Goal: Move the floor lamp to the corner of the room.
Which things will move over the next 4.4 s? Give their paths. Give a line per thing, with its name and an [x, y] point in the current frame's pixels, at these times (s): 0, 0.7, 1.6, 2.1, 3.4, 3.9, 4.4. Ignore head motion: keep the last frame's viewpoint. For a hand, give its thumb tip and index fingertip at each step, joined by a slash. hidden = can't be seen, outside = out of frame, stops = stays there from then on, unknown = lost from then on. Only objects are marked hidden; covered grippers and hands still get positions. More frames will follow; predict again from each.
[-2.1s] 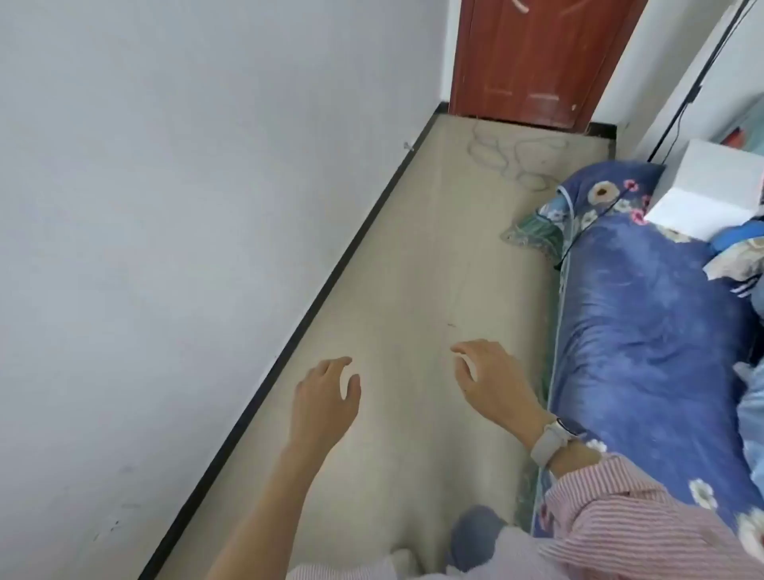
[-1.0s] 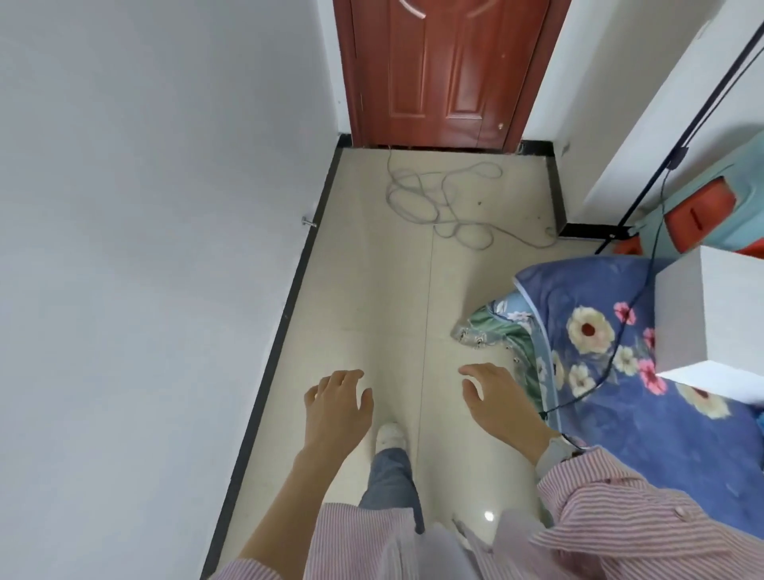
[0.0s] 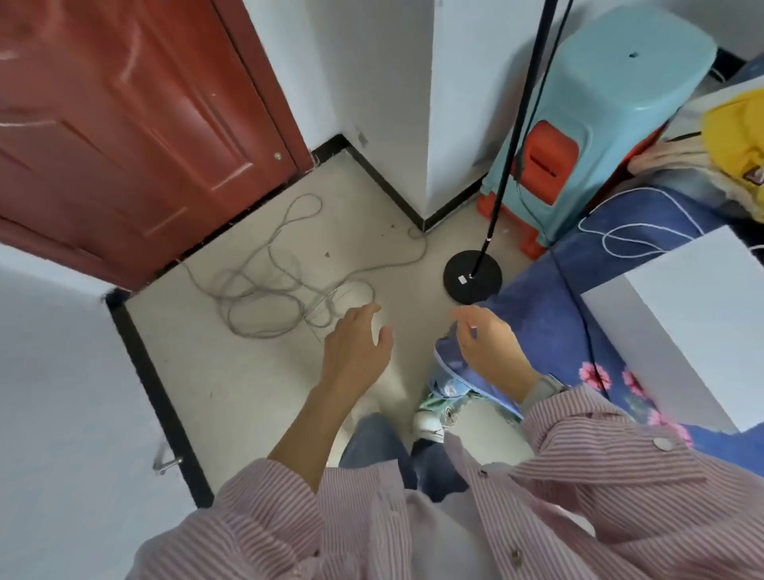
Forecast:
black floor lamp: [516, 143] [516, 143] [477, 95] [494, 59] hidden hidden hidden
black lamp power cord: [561, 273] [561, 273] [476, 185] [472, 191] outside hidden hidden
left hand: [386, 321]/[380, 299] [557, 128]/[527, 105] [525, 86]/[515, 101] [558, 25]/[531, 57] unknown
right hand: [468, 322]/[455, 332] [524, 206]/[550, 195] [489, 171]/[494, 176] [479, 171]/[484, 175] outside unknown

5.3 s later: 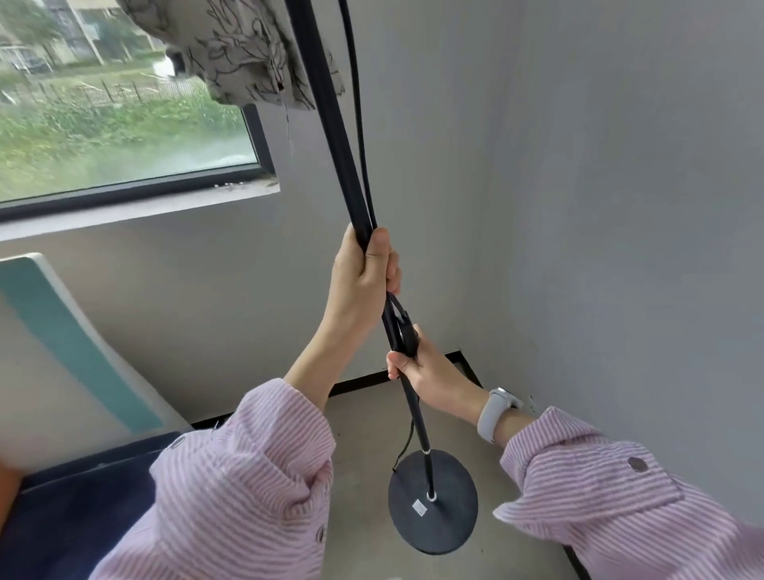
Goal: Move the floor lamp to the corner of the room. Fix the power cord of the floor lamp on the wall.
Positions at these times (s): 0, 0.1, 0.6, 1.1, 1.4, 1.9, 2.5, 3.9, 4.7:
black floor lamp: [375, 265] [385, 253] [407, 275] [414, 311] [420, 302] [413, 240] [413, 201] [413, 225] [413, 225]
black lamp power cord: [408, 337] [413, 312] [428, 311] [432, 338] [441, 339] [438, 271] [453, 237] [537, 272] [579, 275]
left hand: [376, 227]/[381, 250] [391, 218]/[395, 234] [414, 259]/[420, 267] [423, 303]/[427, 310] [425, 300]/[429, 305] [423, 232]/[421, 231] [417, 204]/[419, 206] [465, 257]/[465, 280] [526, 259]/[542, 217]
right hand: [389, 350]/[395, 357] [398, 327]/[401, 334] [416, 329]/[421, 329] [425, 348]/[426, 348] [441, 342]/[439, 343] [435, 270]/[433, 277] [458, 235]/[451, 244] [542, 281]/[538, 287] [615, 312]/[605, 318]

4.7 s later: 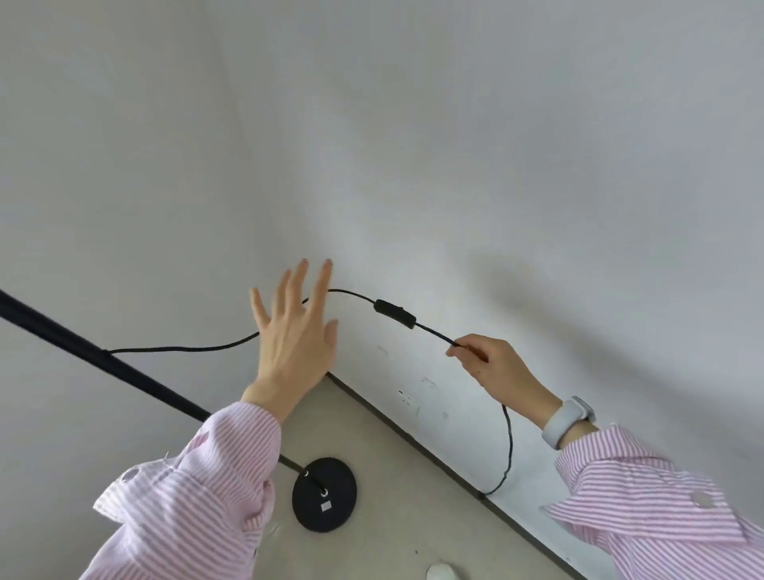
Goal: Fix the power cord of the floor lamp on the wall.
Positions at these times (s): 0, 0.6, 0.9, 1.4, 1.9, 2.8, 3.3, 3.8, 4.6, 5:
black lamp power cord: [400, 316] [408, 361] [413, 392] [381, 357] [382, 347] [382, 350] [390, 357] [414, 382] [418, 377] [424, 374]
left hand: [335, 322]/[331, 266] [361, 363]/[365, 348] [400, 391]/[400, 394] [357, 361]/[359, 358] [366, 344]/[365, 346] [369, 344]/[367, 346] [359, 340]/[358, 332] [410, 375]/[410, 376] [411, 371]/[406, 374] [403, 365]/[401, 364]
right hand: [450, 350]/[443, 360] [483, 401]/[476, 413] [441, 390]/[437, 402] [414, 382]/[411, 383] [399, 359]/[399, 362] [398, 367]/[399, 366] [416, 392]/[414, 397] [422, 392]/[421, 393] [444, 387]/[444, 390] [450, 424]/[445, 427]

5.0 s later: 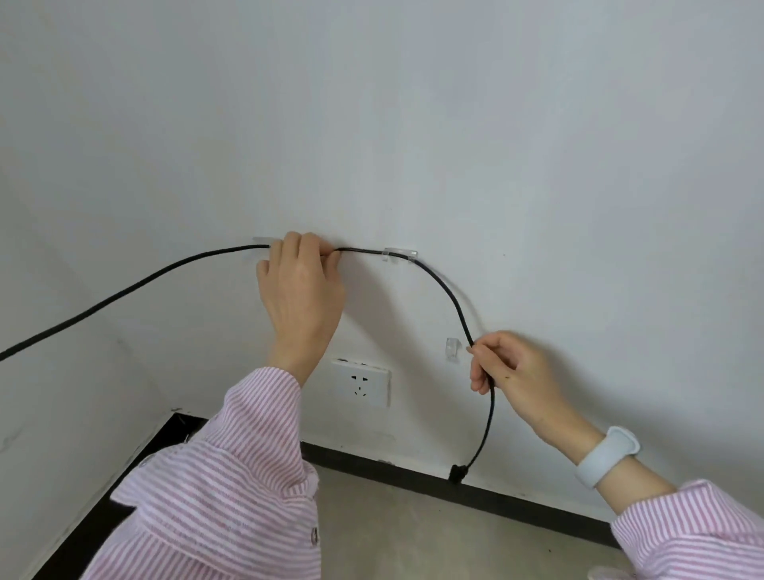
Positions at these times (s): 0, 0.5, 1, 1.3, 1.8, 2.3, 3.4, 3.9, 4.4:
black lamp power cord: [382, 252] [405, 253] [404, 251] [406, 244] [444, 231] [474, 323] [477, 351] [472, 361] [473, 356]
left hand: [327, 253]/[323, 256] [441, 319]/[432, 328] [448, 311]/[430, 324] [379, 367]/[383, 369] [378, 469]/[384, 482] [369, 456]/[383, 432] [366, 433]/[348, 425] [363, 427]/[351, 419] [360, 433]/[344, 421]
right hand: [476, 352]/[470, 359] [460, 361]/[454, 378] [464, 405]/[457, 419] [433, 401]/[423, 412] [423, 403]/[410, 410] [414, 463]/[402, 440] [410, 452]/[400, 430] [416, 462]/[407, 441] [414, 471]/[405, 444]

